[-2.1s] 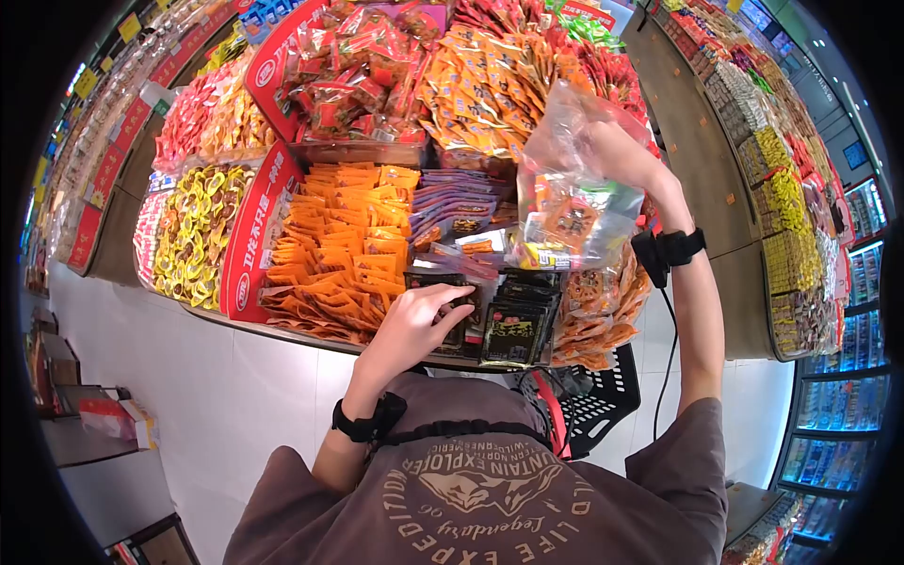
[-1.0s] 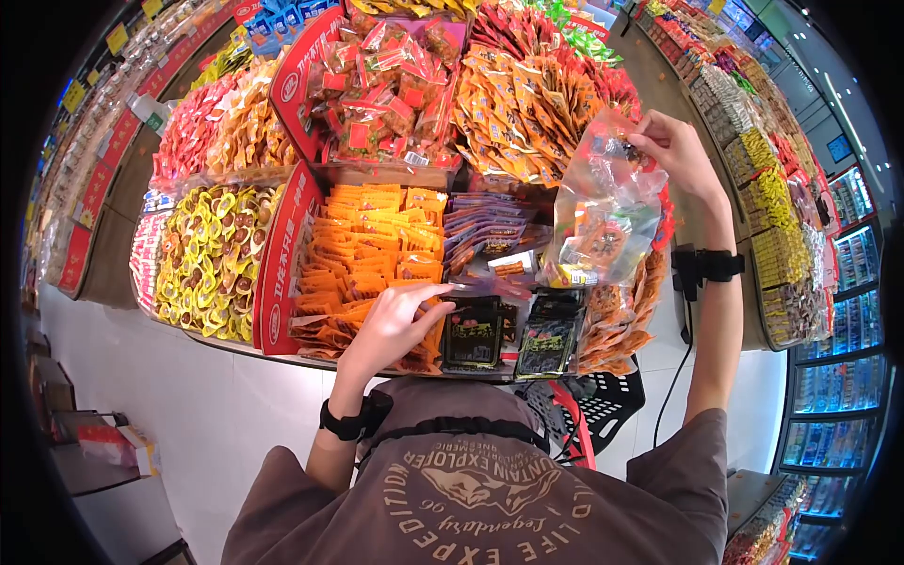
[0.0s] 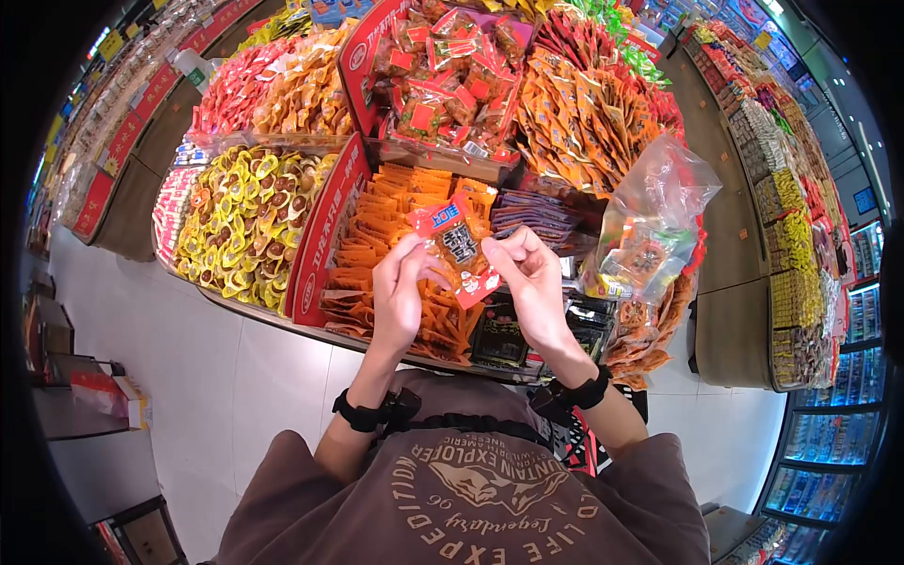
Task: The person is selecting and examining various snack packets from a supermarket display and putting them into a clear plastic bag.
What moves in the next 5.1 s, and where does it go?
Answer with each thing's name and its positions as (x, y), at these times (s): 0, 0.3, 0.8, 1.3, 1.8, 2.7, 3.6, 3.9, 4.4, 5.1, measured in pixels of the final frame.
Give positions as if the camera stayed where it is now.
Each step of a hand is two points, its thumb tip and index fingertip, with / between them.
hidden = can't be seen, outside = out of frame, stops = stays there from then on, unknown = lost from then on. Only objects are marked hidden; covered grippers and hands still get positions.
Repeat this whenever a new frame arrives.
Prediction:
red snack packet with blue logo: (458, 247) (429, 246) (429, 262) (433, 275) (515, 297) (599, 348) (626, 331) (638, 291) (682, 295) (729, 310)
black shopping basket with red handle: (600, 421) (600, 421) (600, 421) (600, 421) (600, 421) (612, 406) (628, 386) (644, 369) (658, 331) (670, 319)
left hand: (439, 254)/(446, 246) (423, 245)/(419, 228) (408, 245)/(412, 259) (430, 275)/(423, 270) (508, 291)/(504, 288) (598, 340)/(588, 347) (625, 325)/(620, 325) (634, 291)/(628, 293) (683, 290)/(678, 292) (730, 304)/(725, 307)
right hand: (489, 243)/(495, 251) (460, 250)/(474, 256) (443, 271)/(455, 250) (451, 276)/(455, 276) (539, 314)/(536, 299) (580, 435)/(592, 422) (611, 417)/(613, 414) (632, 398)/(632, 394) (659, 367)/(657, 362) (679, 360)/(680, 351)

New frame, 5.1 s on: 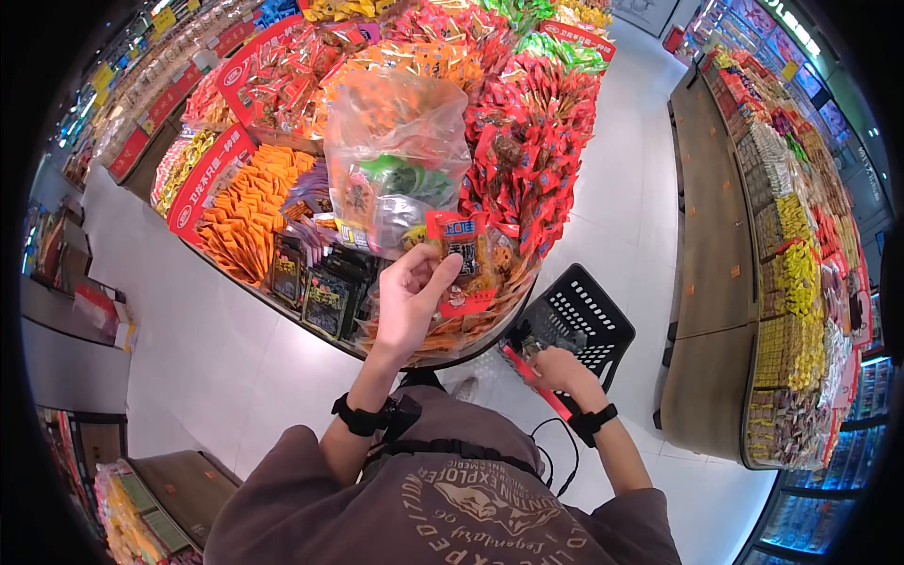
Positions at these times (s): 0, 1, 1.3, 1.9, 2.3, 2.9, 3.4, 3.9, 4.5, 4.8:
red snack packet with blue logo: (460, 263) (469, 293) (424, 287) (411, 220) (390, 211) (377, 215) (366, 209) (380, 216) stops
left hand: (455, 252)/(453, 257) (442, 277)/(452, 285) (403, 268)/(414, 272) (396, 253)/(397, 225) (375, 238)/(377, 212) (368, 230)/(375, 218) (360, 227)/(366, 215) (365, 253)/(352, 209) (338, 237)/(343, 214) (336, 241)/(342, 218)
right hand: (531, 378)/(540, 367) (490, 272)/(481, 267) (432, 290)/(435, 257) (407, 228)/(416, 201) (393, 217)/(407, 220) (380, 232)/(388, 205) (378, 228)/(391, 196) (352, 235)/(362, 202) (388, 202)/(384, 230) (391, 204)/(388, 234)

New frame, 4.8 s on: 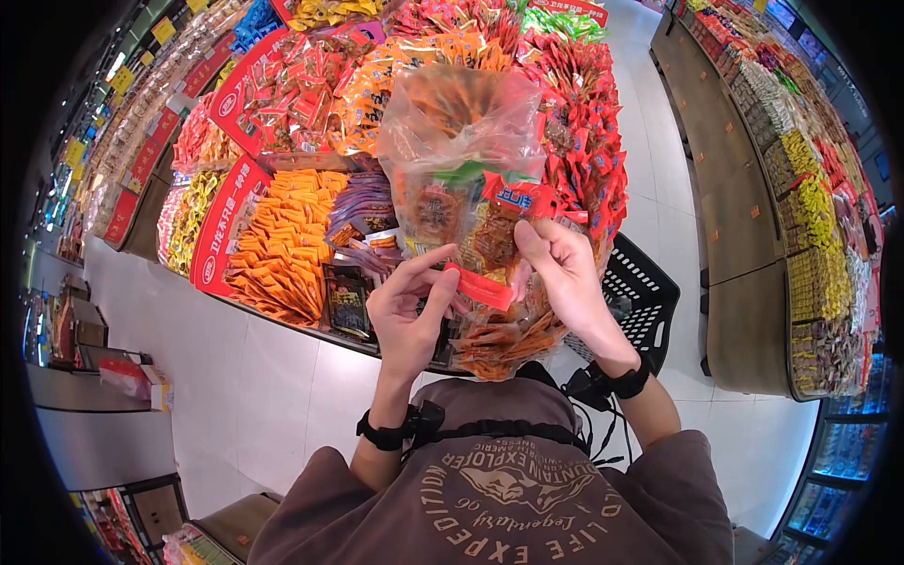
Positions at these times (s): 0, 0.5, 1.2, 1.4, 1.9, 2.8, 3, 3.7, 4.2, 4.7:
red snack packet with blue logo: (497, 240) (481, 262) (482, 276) (486, 282) (481, 280) (455, 258) (463, 252) (493, 264) (490, 289) (523, 284)
left hand: (450, 272)/(447, 243) (457, 284)/(451, 255) (456, 275)/(460, 258) (462, 276)/(469, 275) (457, 273)/(464, 274) (468, 273)/(455, 248) (459, 270)/(452, 235) (490, 282)/(473, 251) (501, 289)/(495, 272) (537, 286)/(529, 259)
right hand: (522, 224)/(511, 254) (496, 252)/(508, 278) (504, 258)/(509, 286) (509, 256)/(507, 286) (500, 254)/(504, 286) (492, 259)/(498, 236) (471, 288)/(473, 238) (506, 258)/(527, 256) (514, 281)/(517, 260) (549, 276)/(547, 246)

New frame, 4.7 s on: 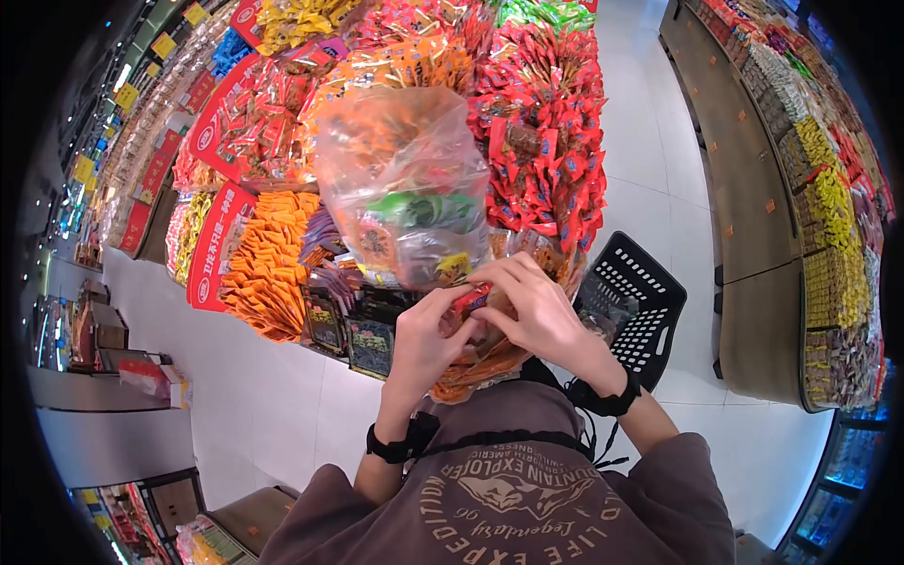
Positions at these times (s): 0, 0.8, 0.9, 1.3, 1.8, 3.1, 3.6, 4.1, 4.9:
clear plastic bag of snacks: (404, 189) (404, 189) (404, 189) (404, 189) (404, 189) (412, 184) (402, 209) (405, 198) (408, 181)
red snack packet with blue logo: (473, 308) (528, 135) (528, 135) (528, 135) (528, 135) hidden hidden hidden hidden
clear snack packet with red square label: hidden hidden hidden hidden hidden hidden hidden (426, 156) (337, 294)
left hand: (478, 315)/(468, 287) (526, 268)/(517, 240) (526, 267)/(518, 242) (526, 254)/(519, 236) (520, 249)/(512, 232) (414, 310)/(404, 291) (393, 310)/(384, 292) (382, 310)/(375, 292) (314, 326)/(349, 301)
right hand: (483, 308)/(480, 276) (597, 125)/(592, 105) (591, 112)/(585, 93) (558, 82)/(543, 71) (535, 100)/(525, 94) (363, 240)/(361, 226) (365, 174)/(352, 169) (405, 138)/(404, 131) (323, 241)/(333, 238)

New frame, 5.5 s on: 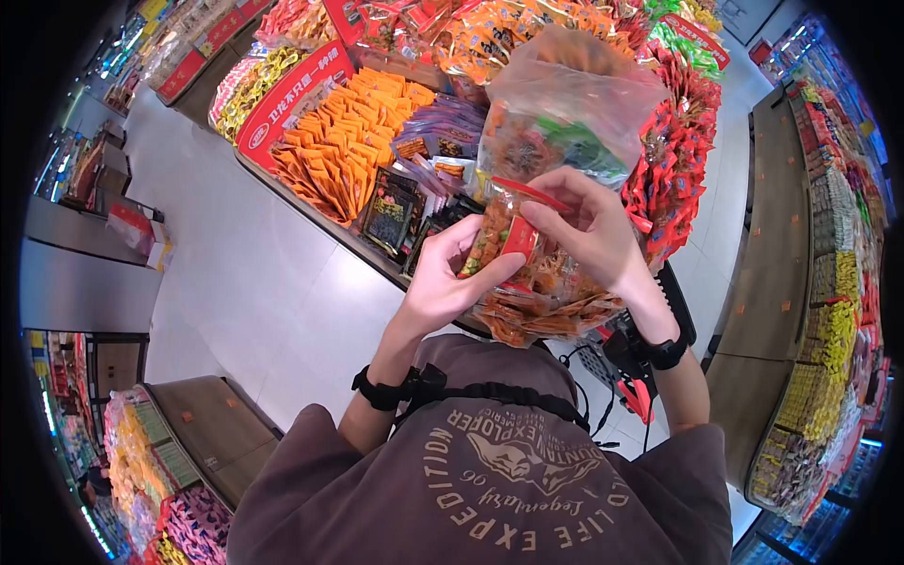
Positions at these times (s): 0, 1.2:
clear snack packet with red square label: (510, 234) (582, 286)
black shopping basket with red handle: (629, 353) (640, 331)
left hand: (517, 254)/(519, 223) (589, 292)/(580, 273)
right hand: (528, 204)/(527, 193) (628, 371)/(635, 364)

